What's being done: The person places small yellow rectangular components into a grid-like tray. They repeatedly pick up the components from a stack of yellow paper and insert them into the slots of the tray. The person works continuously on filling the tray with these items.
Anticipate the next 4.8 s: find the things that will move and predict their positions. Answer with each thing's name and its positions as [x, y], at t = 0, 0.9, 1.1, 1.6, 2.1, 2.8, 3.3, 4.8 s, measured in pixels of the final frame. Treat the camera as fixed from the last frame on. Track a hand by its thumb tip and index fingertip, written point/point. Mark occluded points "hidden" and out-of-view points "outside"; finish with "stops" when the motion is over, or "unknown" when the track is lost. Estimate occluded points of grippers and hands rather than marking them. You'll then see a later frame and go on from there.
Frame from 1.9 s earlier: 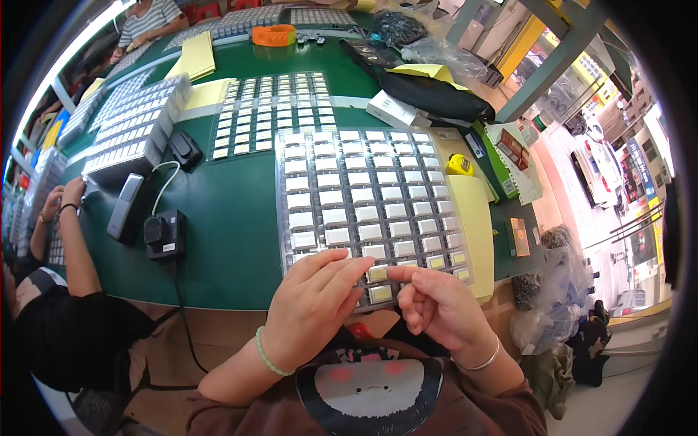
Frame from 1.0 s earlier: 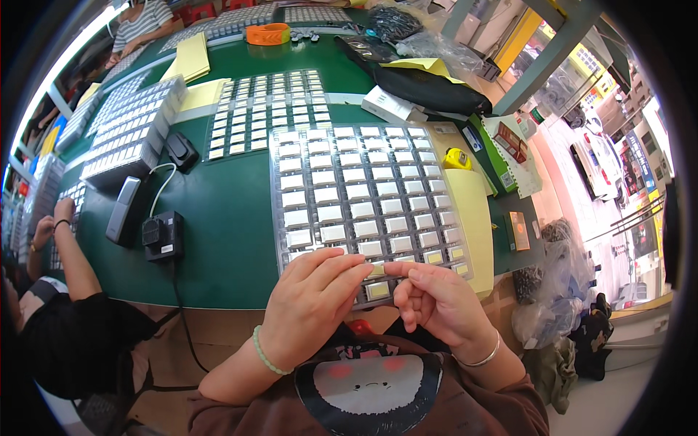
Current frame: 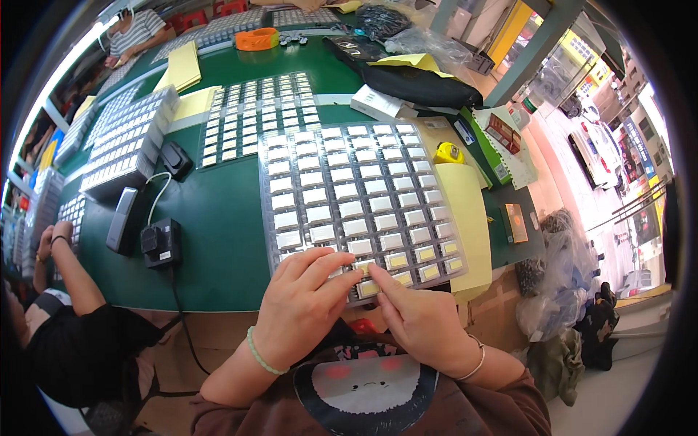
small yellow rectangular sticker: hidden hidden hidden hidden hidden [417, 266] [339, 273] [334, 273]
left hand: [341, 289]/[358, 274] [432, 334]/[453, 297] [444, 310]/[455, 276] [446, 309]/[453, 278] [448, 309]/[450, 278] [365, 367]/[385, 347] [323, 296]/[317, 262] [319, 292]/[327, 278]
right hand: [381, 302]/[375, 262] [456, 296]/[459, 279] [455, 299]/[460, 284] [457, 300]/[462, 288] [458, 300]/[463, 293] [441, 281]/[420, 264] [377, 276]/[350, 274] [359, 298]/[353, 264]

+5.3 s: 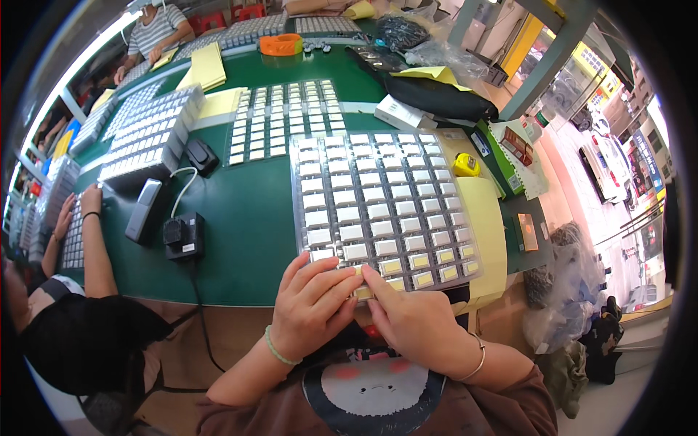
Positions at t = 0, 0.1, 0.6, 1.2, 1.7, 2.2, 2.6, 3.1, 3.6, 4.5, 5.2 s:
small yellow rectangular sticker: hidden hidden hidden hidden [496, 288] [509, 274] [455, 310] [423, 320] [364, 275] [331, 276] [331, 274]
small yellow rectangular sticker: hidden hidden hidden hidden hidden hidden hidden hidden [291, 299] [295, 247] [299, 238]
left hand: [347, 296]/[357, 280] [347, 298]/[355, 283] [417, 351]/[436, 332] [459, 313]/[468, 283] [462, 313]/[467, 279] [458, 321]/[463, 281] [445, 337]/[456, 302] [418, 328]/[423, 320] [317, 314]/[308, 288] [316, 280]/[296, 244] [323, 277]/[300, 238]
right hand: [374, 307]/[365, 267] [375, 307]/[368, 264] [489, 287]/[492, 274] [476, 310]/[477, 298] [486, 304]/[493, 298] [517, 293]/[509, 277] [473, 320]/[461, 311] [442, 327]/[429, 310] [396, 303]/[372, 275] [375, 291]/[344, 281] [368, 292]/[343, 278]

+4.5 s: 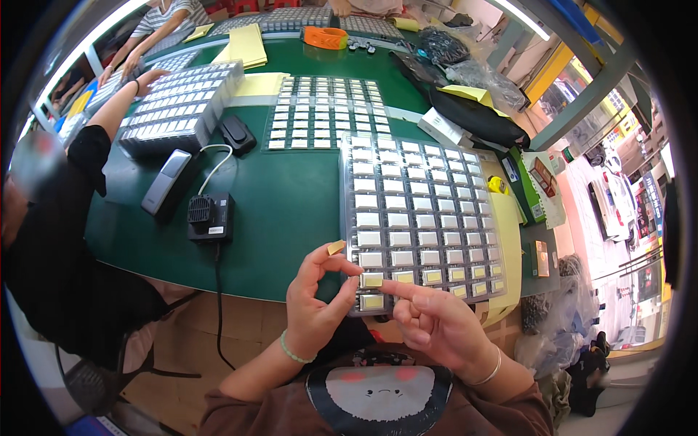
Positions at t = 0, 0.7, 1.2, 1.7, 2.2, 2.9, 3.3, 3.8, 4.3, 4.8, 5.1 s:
small yellow rectangular sticker: [336, 246] [341, 238] [340, 241] [339, 245] [378, 279] [370, 258] stops
left hand: [353, 282]/[338, 243] [360, 280]/[342, 238] [360, 279]/[344, 242] [357, 276]/[344, 247] [372, 290]/[381, 277] [351, 274]/[353, 236] [352, 276]/[357, 245] [346, 281]/[356, 265] [345, 281]/[357, 261] [349, 283]/[362, 263] [349, 284]/[363, 261]
right hand: [418, 299]/[381, 286] [412, 300]/[379, 283] [388, 328]/[395, 272] [377, 330]/[379, 280] [389, 286]/[388, 275] [383, 249]/[379, 261] [380, 250]/[379, 262] [380, 256]/[380, 266] [379, 255]/[380, 261] [377, 258]/[378, 263] [383, 253]/[381, 272]

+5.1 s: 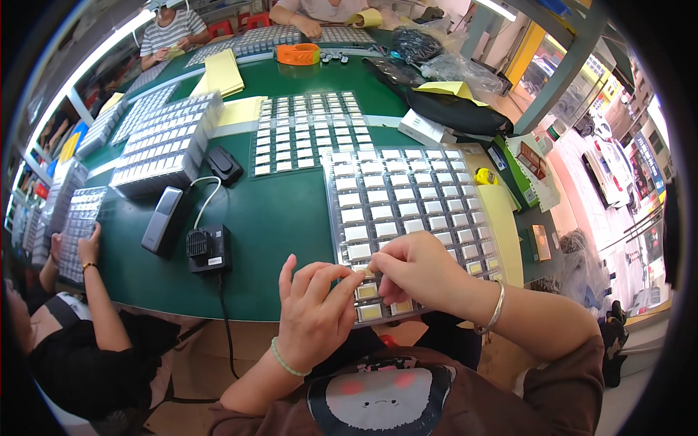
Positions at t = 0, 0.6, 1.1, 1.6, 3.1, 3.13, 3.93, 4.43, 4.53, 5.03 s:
small yellow rectangular sticker: hidden hidden hidden hidden [488, 328] [487, 326] [459, 315] [391, 263] stops
left hand: [347, 297]/[358, 274] [342, 294]/[354, 276] [342, 295]/[351, 281] [422, 382]/[447, 359] [479, 339]/[481, 327] [478, 338]/[481, 326] [446, 332]/[451, 315] [367, 282]/[374, 252] [368, 284]/[377, 255] [369, 286]/[382, 260]
right hand: [376, 263]/[376, 281] [380, 275]/[376, 272] [386, 296]/[369, 268] [519, 280]/[519, 267] [492, 333]/[490, 321] [491, 332]/[489, 320] [462, 315]/[461, 308] [422, 256]/[400, 262] stops

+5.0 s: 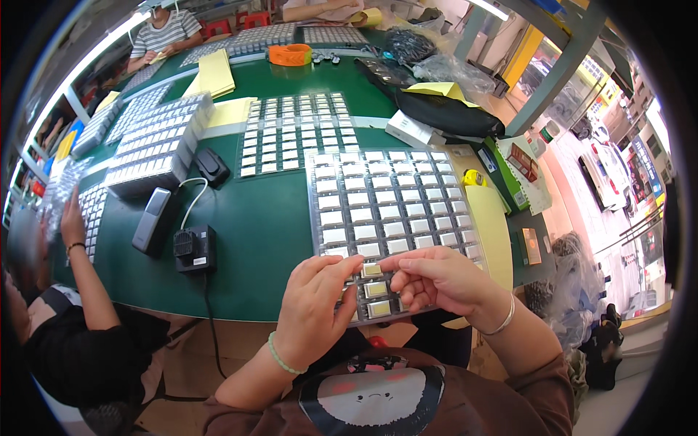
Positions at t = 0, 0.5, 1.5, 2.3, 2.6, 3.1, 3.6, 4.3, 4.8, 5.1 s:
small yellow rectangular sticker: hidden hidden hidden [476, 279] [400, 265] stops
left hand: [349, 288]/[361, 263] [355, 290]/[368, 269] [469, 340]/[485, 312] [443, 375]/[459, 357] [379, 292]/[395, 267] [375, 292]/[391, 259] [373, 292]/[391, 252] [374, 290]/[395, 265] stops
right hand: [403, 259]/[381, 267] [398, 279]/[387, 261] [491, 310]/[494, 299] [489, 286]/[478, 277] [430, 264]/[407, 266] [423, 251]/[406, 261] [420, 251]/[407, 264] [422, 255]/[406, 264] [427, 278]/[415, 243] [421, 291]/[406, 256]

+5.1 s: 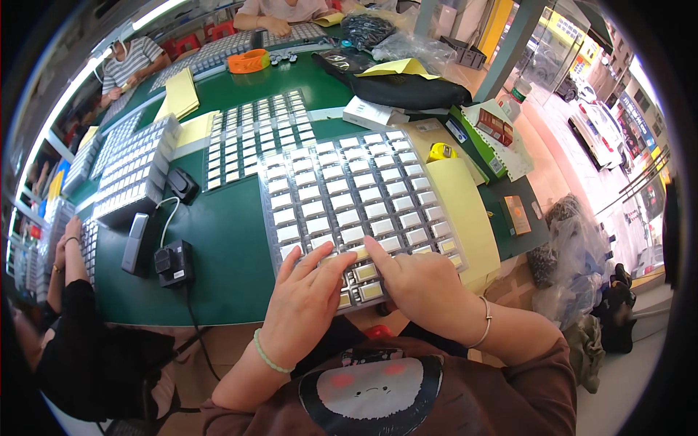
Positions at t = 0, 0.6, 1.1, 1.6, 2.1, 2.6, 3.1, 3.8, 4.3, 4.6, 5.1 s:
yellow backing sheet: [464, 216] [464, 216] [459, 226] [454, 222] [457, 189] stops
small yellow rectangular sticker: hidden hidden hidden [497, 261] [395, 267] [391, 259] [397, 257] [395, 237] [390, 243] stops
left hand: [336, 282]/[351, 256] [397, 369]/[426, 342] [460, 307]/[471, 277] [453, 316]/[470, 286] [382, 277]/[378, 250] [379, 267]/[376, 256] [386, 270]/[386, 254] [368, 271]/[376, 227] [368, 274]/[376, 232] [368, 275]/[377, 233] [367, 276]/[381, 237]
right hand: [390, 278]/[367, 243] [495, 254]/[493, 240] [485, 288]/[485, 276] [504, 270]/[497, 260] [421, 267]/[396, 261] [404, 266]/[401, 235] [403, 263]/[406, 255] [407, 229]/[403, 242] [402, 231]/[400, 245] [401, 235]/[399, 247] [400, 237]/[398, 252]

